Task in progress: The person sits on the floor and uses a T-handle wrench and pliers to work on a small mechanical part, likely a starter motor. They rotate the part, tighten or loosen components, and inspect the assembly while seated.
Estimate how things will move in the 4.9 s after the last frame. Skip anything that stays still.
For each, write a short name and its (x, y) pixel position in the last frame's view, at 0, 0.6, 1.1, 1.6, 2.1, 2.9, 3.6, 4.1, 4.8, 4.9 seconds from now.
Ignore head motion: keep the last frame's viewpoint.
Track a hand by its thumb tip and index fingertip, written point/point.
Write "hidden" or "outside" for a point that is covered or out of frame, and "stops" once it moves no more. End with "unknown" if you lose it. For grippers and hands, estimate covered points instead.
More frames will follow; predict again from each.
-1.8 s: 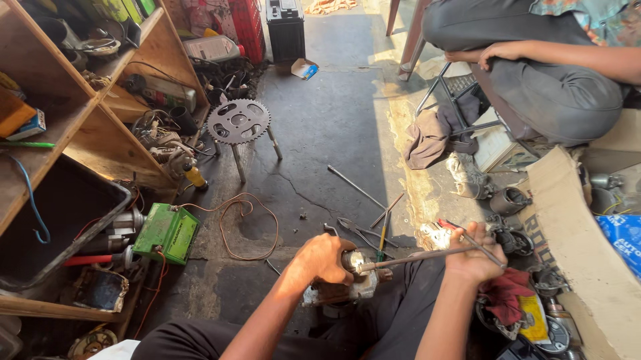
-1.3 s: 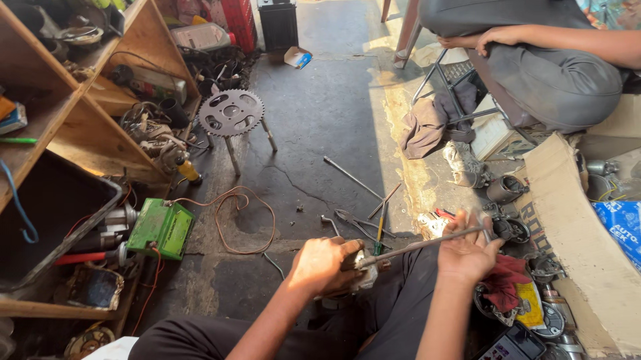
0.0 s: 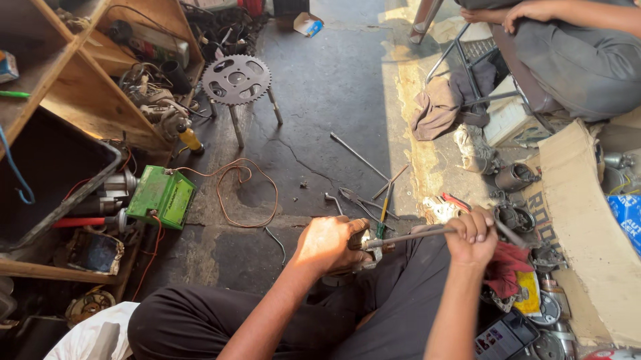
dark T-handle socket wrench: (426, 234) (428, 233) (426, 228) (431, 229) (432, 241) (428, 238) (421, 231) (427, 231) (410, 201) (402, 195)
left hand: (366, 261)/(365, 224) (367, 261)/(366, 222) (368, 260)/(365, 221) (377, 247)/(362, 223) (371, 233)/(362, 223) (371, 234)/(362, 224) (367, 245)/(361, 218) stops
right hand: (491, 209)/(493, 219) (482, 206)/(468, 221) (439, 221)/(449, 215) (445, 214)/(435, 218) (449, 225)/(440, 226) (443, 231)/(437, 222) (435, 225)/(433, 219) (438, 229)/(435, 223) (415, 193)/(402, 193) (406, 186)/(392, 185)

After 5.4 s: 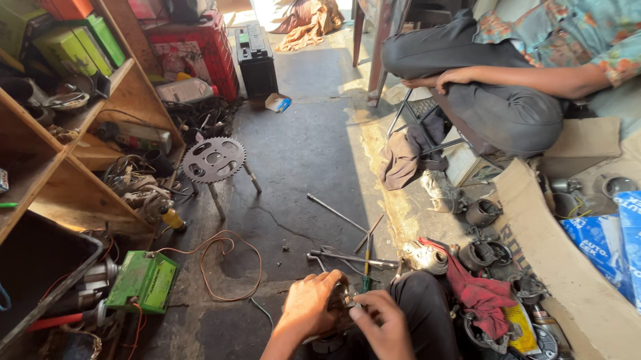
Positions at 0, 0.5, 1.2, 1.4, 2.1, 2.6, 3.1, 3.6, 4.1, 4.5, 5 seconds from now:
starter motor body: (337, 312) (337, 310) (338, 312) (341, 310) (341, 310) (342, 309) (338, 315) (338, 313) (318, 319) stops
cylindrical starter solenoid: (334, 295) (332, 295) (332, 296) (331, 297) (327, 298) (320, 298) (317, 301) (313, 300) (243, 322) (250, 318) (243, 329)
left hand: (340, 312)/(340, 282) (341, 309)/(341, 283) (339, 310)/(342, 274) (338, 315)/(335, 256) (335, 314)/(335, 255) (339, 319)/(320, 288) (345, 317)/(318, 292) (334, 320)/(312, 288) (225, 304)/(251, 305) (268, 306)/(245, 312) (326, 340)/(296, 299)
right hand: (359, 307)/(360, 298) (347, 302)/(352, 298) (354, 303)/(358, 294) (354, 292)/(353, 285) (345, 276)/(342, 279) (341, 279)/(338, 280) (342, 281)/(343, 284) (343, 280)/(339, 283) (326, 328)/(319, 290) (330, 307)/(326, 298) (326, 300)/(328, 301)

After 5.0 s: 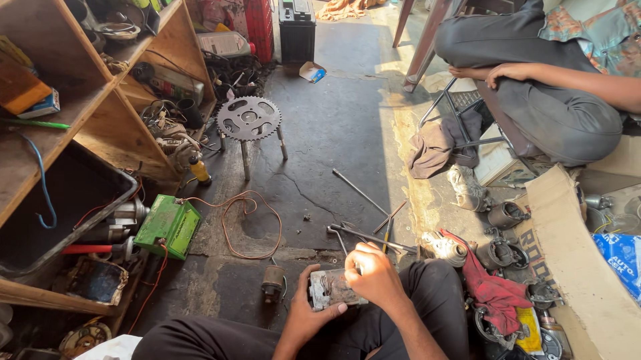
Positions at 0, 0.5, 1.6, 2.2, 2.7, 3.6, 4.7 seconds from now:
starter motor body: (340, 287) (341, 287) (344, 280) (357, 290) stops
left hand: (345, 307)/(318, 265) (345, 307)/(317, 264) (359, 297)/(344, 248) (363, 311)/(359, 262) (363, 309)/(358, 262) (362, 309)/(359, 264) (362, 311)/(345, 257)
right hand: (352, 269)/(355, 270) (357, 267)/(353, 268) (374, 269)/(361, 264) (380, 288)/(371, 279) (377, 288)/(371, 276) (375, 285)/(373, 277) (385, 290)/(375, 276)

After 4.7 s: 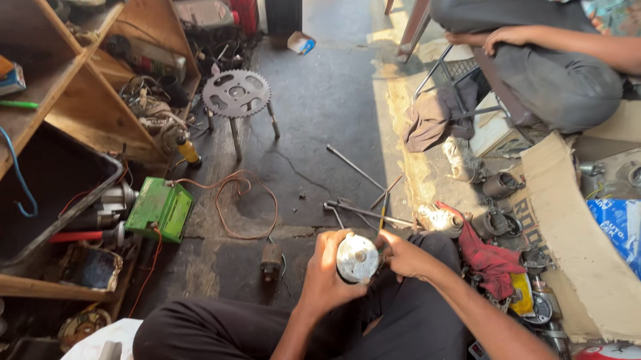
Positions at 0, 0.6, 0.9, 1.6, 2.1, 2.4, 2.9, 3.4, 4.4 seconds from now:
metal pliers: (359, 212) (359, 212) (359, 212) (359, 212) (359, 212) (359, 212) (359, 212) (357, 213) (385, 194)
left hand: (365, 282)/(346, 230) (349, 286)/(359, 230) (334, 277)/(370, 238) (340, 287)/(364, 235) (357, 291)/(364, 233) (358, 290)/(363, 234) (362, 289)/(360, 234) stops
right hand: (385, 261)/(375, 249) (373, 281)/(375, 264) (360, 296)/(368, 281) (356, 299)/(368, 264) (358, 295)/(368, 259) (356, 299)/(361, 259) (361, 217)/(370, 208) (352, 215)/(358, 208) (389, 198)/(377, 194)

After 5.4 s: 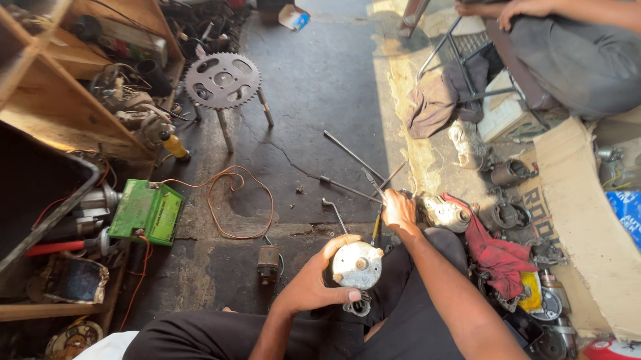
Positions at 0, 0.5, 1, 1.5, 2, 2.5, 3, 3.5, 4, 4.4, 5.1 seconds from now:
silver T-handle socket wrench: (355, 157) (355, 157) (353, 152) (374, 146) (325, 220) (343, 289) (282, 291) (295, 285) (265, 291) (268, 273) (270, 264)
metal pliers: (383, 195) (379, 200) (370, 173) (384, 163) (385, 217) (355, 268) (488, 254) (469, 265) (438, 263) (464, 260) (419, 237)
left hand: (357, 298)/(356, 240) (320, 262)/(316, 233) (307, 245)/(301, 232) (271, 241)/(266, 229) (356, 254)/(351, 224) (346, 319)/(315, 247) (287, 293)/(290, 275) (317, 273)/(316, 273) (351, 268)/(343, 269) (369, 255)/(353, 256) (369, 262)/(364, 254)
right hand: (384, 195)/(382, 191) (365, 196)/(370, 199) (376, 172)/(375, 159) (388, 167)/(394, 158) (401, 219)/(397, 202) (380, 256)/(377, 245) (459, 271)/(444, 268) (456, 291)/(444, 283) (453, 316)/(439, 269) (485, 299)/(452, 258) (491, 281)/(469, 228)

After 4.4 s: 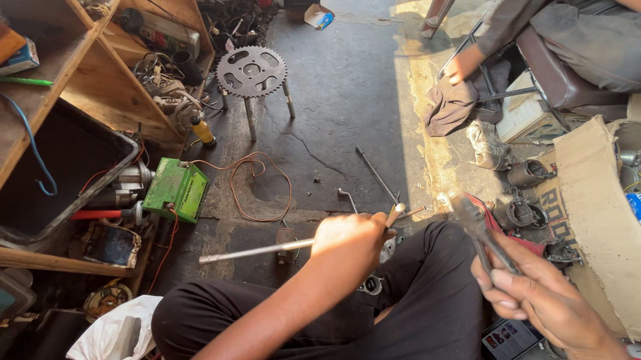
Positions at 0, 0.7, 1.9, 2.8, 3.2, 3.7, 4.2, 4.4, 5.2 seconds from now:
silver T-handle socket wrench: (295, 245) (298, 239) (295, 232) (296, 231) (295, 232) (295, 228) (295, 230) (296, 232) (291, 250)
metal pliers: (484, 236) (439, 217) (456, 236) (507, 204) (477, 207) (446, 220) (530, 216) (524, 245) (489, 267)
left hand: (391, 232)/(376, 233) (391, 241)/(385, 233) (385, 236)/(390, 229) (386, 242)/(387, 230) (387, 242)/(386, 232) (384, 241)/(378, 236) (387, 241)/(381, 231) (387, 241)/(373, 234) (378, 236)/(364, 236)
right hand: (503, 275)/(471, 238) (509, 262)/(489, 211) (511, 263)/(487, 226) (520, 244)/(512, 208) (514, 260)/(498, 234) (510, 248)/(486, 215) (546, 258)/(535, 217) (550, 280)/(544, 244) (496, 305)/(500, 275)

